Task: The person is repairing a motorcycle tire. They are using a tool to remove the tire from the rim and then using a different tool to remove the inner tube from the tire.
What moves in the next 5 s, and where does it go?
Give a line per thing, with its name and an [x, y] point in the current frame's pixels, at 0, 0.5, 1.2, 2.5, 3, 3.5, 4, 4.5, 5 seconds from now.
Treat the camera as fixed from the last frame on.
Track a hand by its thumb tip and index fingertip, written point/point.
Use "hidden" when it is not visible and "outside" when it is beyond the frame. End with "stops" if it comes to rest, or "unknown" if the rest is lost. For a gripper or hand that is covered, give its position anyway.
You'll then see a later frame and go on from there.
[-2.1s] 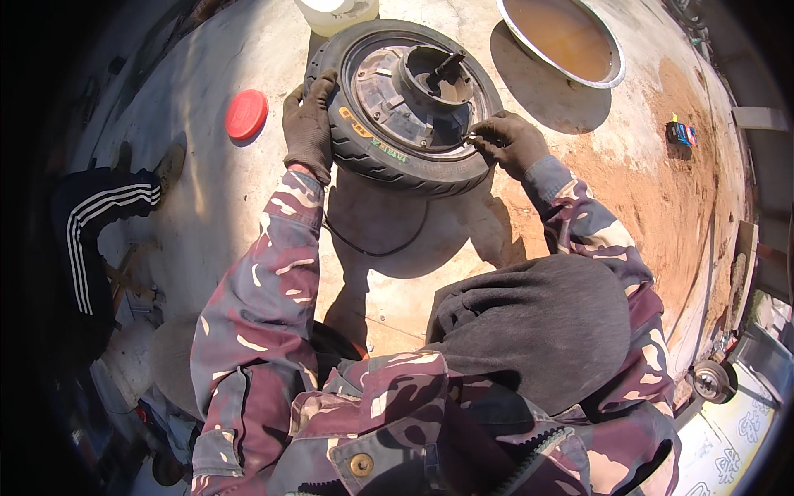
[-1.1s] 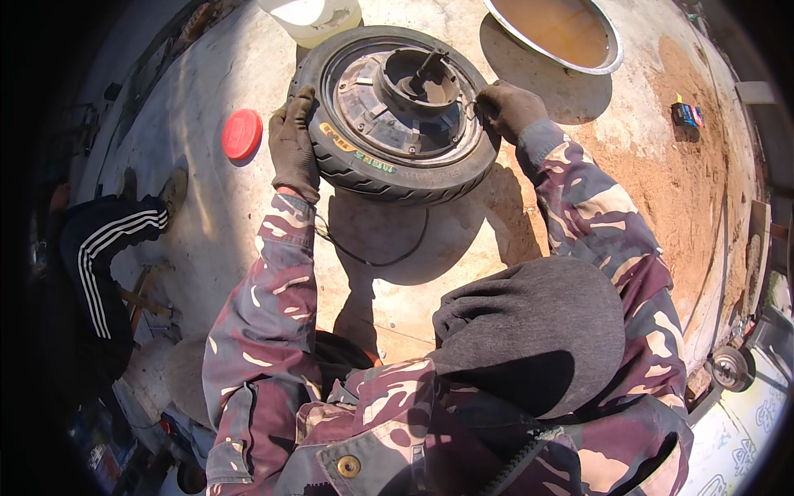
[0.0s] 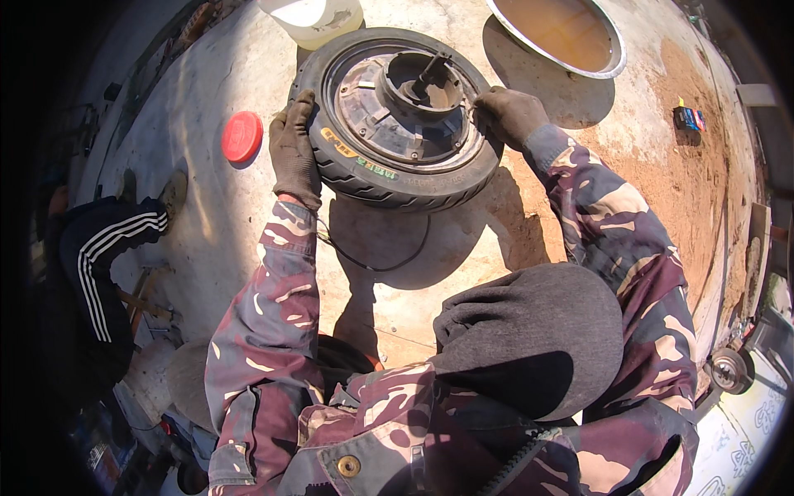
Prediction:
small metal hand tool: [475, 102] [475, 119] [478, 121] [432, 157] [428, 155] [426, 152] [425, 156] [426, 159] [430, 162]
left hand: [303, 112]/[311, 98] [308, 115]/[314, 99] [319, 137]/[320, 98] [323, 133]/[320, 95] [323, 123]/[325, 95] [325, 131]/[322, 94] [322, 132]/[323, 97] [326, 128]/[327, 97] [340, 109]/[326, 100]
right hand: [482, 114]/[481, 106] [472, 110]/[489, 108] [475, 109]/[493, 111] [441, 158]/[444, 151] [437, 157]/[442, 149] [441, 155]/[440, 147] [434, 161]/[446, 154] [427, 157]/[450, 158] [424, 158]/[451, 166]

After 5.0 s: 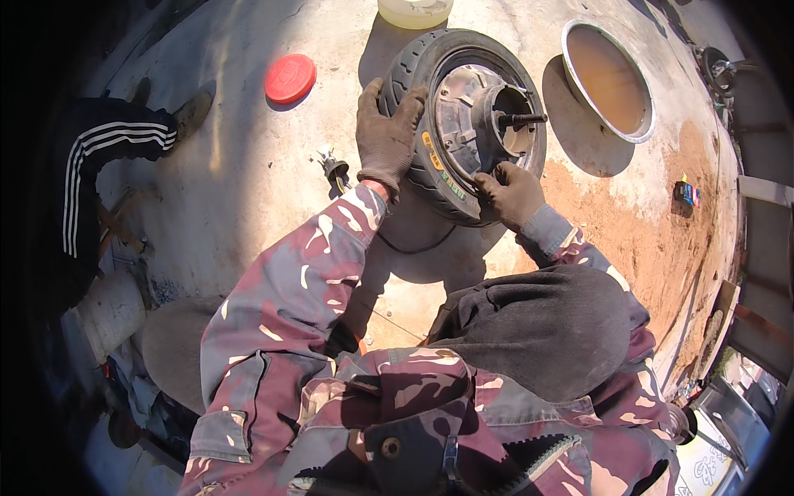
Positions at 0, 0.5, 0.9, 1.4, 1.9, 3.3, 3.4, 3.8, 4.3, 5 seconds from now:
scooter wheel with black tire and hub motor: [464, 126] [466, 125] [450, 107] [457, 112] [453, 108] [444, 115] stops
small metal hand tool: [478, 179] [474, 177] hidden hidden hidden [481, 156] [480, 157] [480, 156] [477, 152] [472, 159]
left hand: [418, 102]/[402, 85] [429, 49]/[433, 52] [402, 110]/[360, 96] [420, 119]/[355, 111] [416, 109]/[353, 104] [407, 122]/[351, 101] [405, 123]/[351, 103] [402, 120]/[353, 101] [404, 116]/[354, 99] [411, 124]/[358, 97]
right hand: [476, 174]/[492, 187] [480, 176]/[494, 181] [507, 153]/[523, 151] [507, 163]/[524, 162] [508, 157]/[520, 156] [483, 162]/[492, 158] [484, 163]/[492, 159] [484, 163]/[494, 161] [488, 164]/[493, 154] [478, 160]/[495, 165]

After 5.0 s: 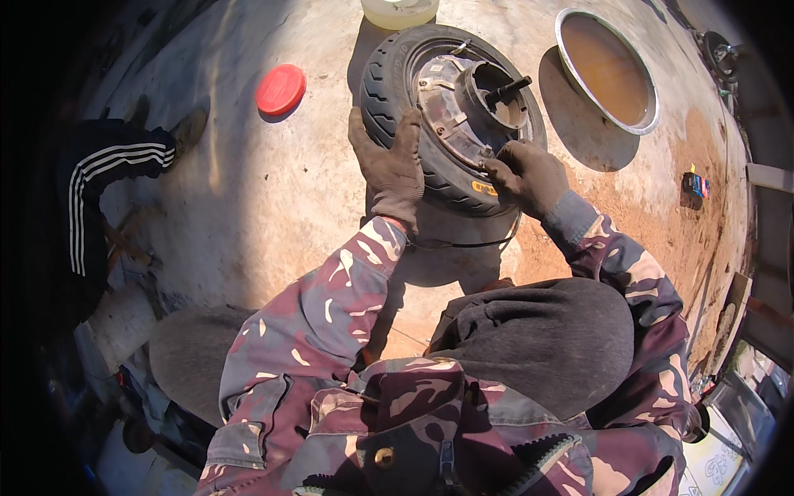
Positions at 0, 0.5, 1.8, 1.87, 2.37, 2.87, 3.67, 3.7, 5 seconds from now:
small metal hand tool: [484, 161] [487, 160] [513, 160] [524, 156] [526, 199] [543, 147] [490, 158] [490, 159] [483, 164]
left hand: [421, 129]/[366, 103] [425, 116]/[360, 111] [423, 127]/[362, 111] [422, 128]/[362, 111] [399, 57]/[404, 69] [423, 171]/[385, 137] [383, 120]/[398, 94] [384, 119]/[398, 94] [410, 102]/[368, 94]
right hand: [490, 162]/[507, 166] [486, 160]/[507, 168] [515, 151]/[522, 156] [526, 149]/[529, 158] [541, 180]/[529, 180] [547, 139]/[542, 142] [495, 163]/[501, 159] [495, 162]/[501, 159] [480, 161]/[501, 175]

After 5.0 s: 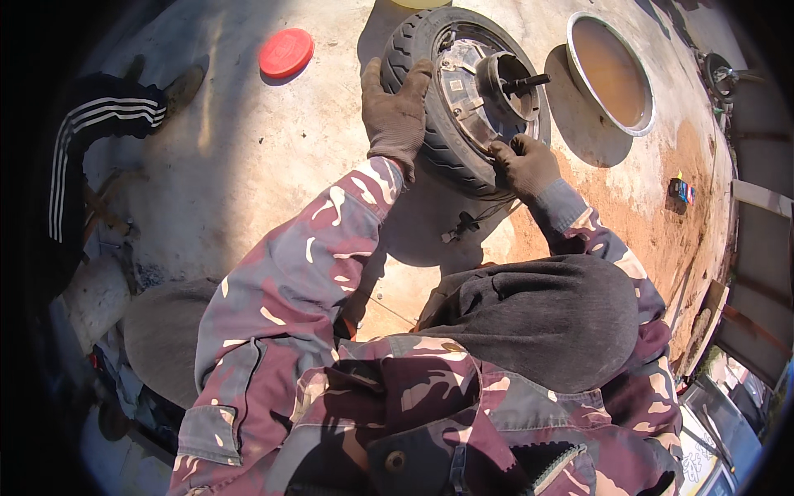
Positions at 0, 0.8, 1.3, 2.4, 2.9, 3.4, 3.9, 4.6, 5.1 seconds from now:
scooter wheel with black tire and hub motor: [466, 102] [468, 92] [461, 81] [454, 87] [469, 87] stops
small metal hand tool: [490, 146] [493, 161] [521, 124] [511, 138] [511, 144] hidden hidden hidden hidden
left hand: [429, 76]/[382, 63] [428, 22]/[425, 28] [420, 61]/[368, 69] [409, 63]/[371, 65] [415, 70]/[365, 70] [427, 70]/[371, 71] stops
right hand: [489, 143]/[506, 159] [496, 156]/[508, 164] [525, 115]/[537, 113] [513, 130]/[530, 138] [514, 139]/[527, 146] stops

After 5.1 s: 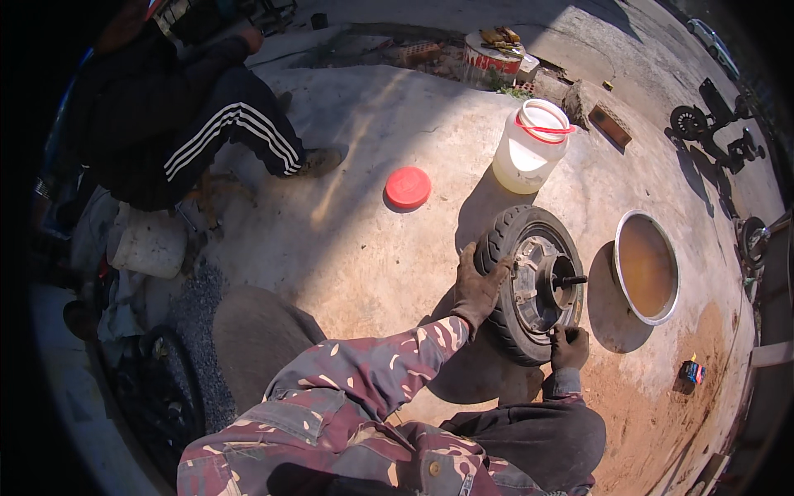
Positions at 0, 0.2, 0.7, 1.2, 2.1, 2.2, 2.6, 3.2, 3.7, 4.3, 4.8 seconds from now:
scooter wheel with black tire and hub motor: [531, 284] [530, 284] [530, 283] [518, 259] [525, 278] stops
small metal hand tool: hidden hidden hidden hidden [564, 324] [557, 323] [534, 322] stops
left hand: [508, 263]/[470, 246] [509, 262]/[470, 246] [509, 263]/[469, 242] [620, 288]/[609, 196] [478, 257]/[495, 231] [479, 258]/[496, 233] stops
right hand: [557, 326]/[564, 333] [558, 325]/[563, 333] [557, 325]/[562, 332] [559, 325]/[567, 330] [568, 317]/[571, 314] [564, 321]/[566, 316] [539, 324]/[542, 320] stops

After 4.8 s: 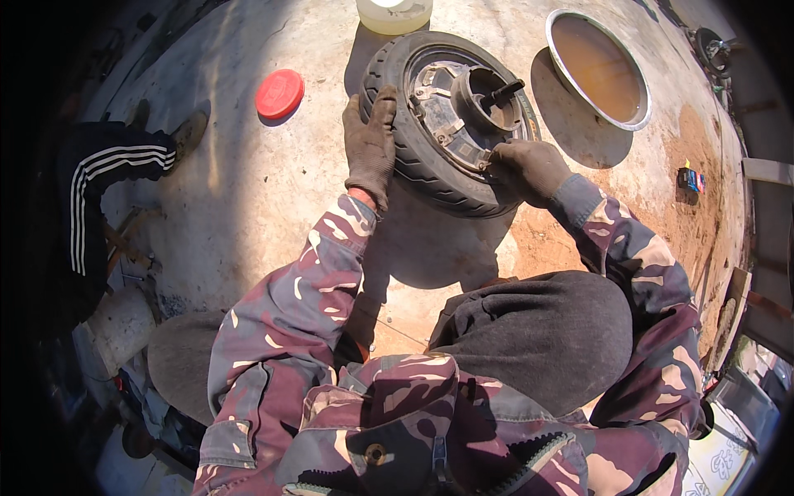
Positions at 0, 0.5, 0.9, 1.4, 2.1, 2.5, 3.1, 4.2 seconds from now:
small metal hand tool: [486, 159] [485, 161] [485, 162] [488, 165] [486, 168] [485, 172] [484, 171] [515, 159]
left hand: [388, 127]/[387, 89] [385, 126]/[387, 89] [386, 128]/[389, 89] [387, 126]/[390, 89] [405, 113]/[362, 98] [411, 112]/[363, 107] [403, 62]/[413, 60] [418, 125]/[362, 120]
right hand: [493, 168]/[498, 164] [501, 167]/[496, 161] [507, 167]/[491, 157] [497, 169]/[495, 160] [495, 170]/[511, 164] [488, 169]/[505, 178] [488, 167]/[504, 174] [516, 154]/[531, 156]

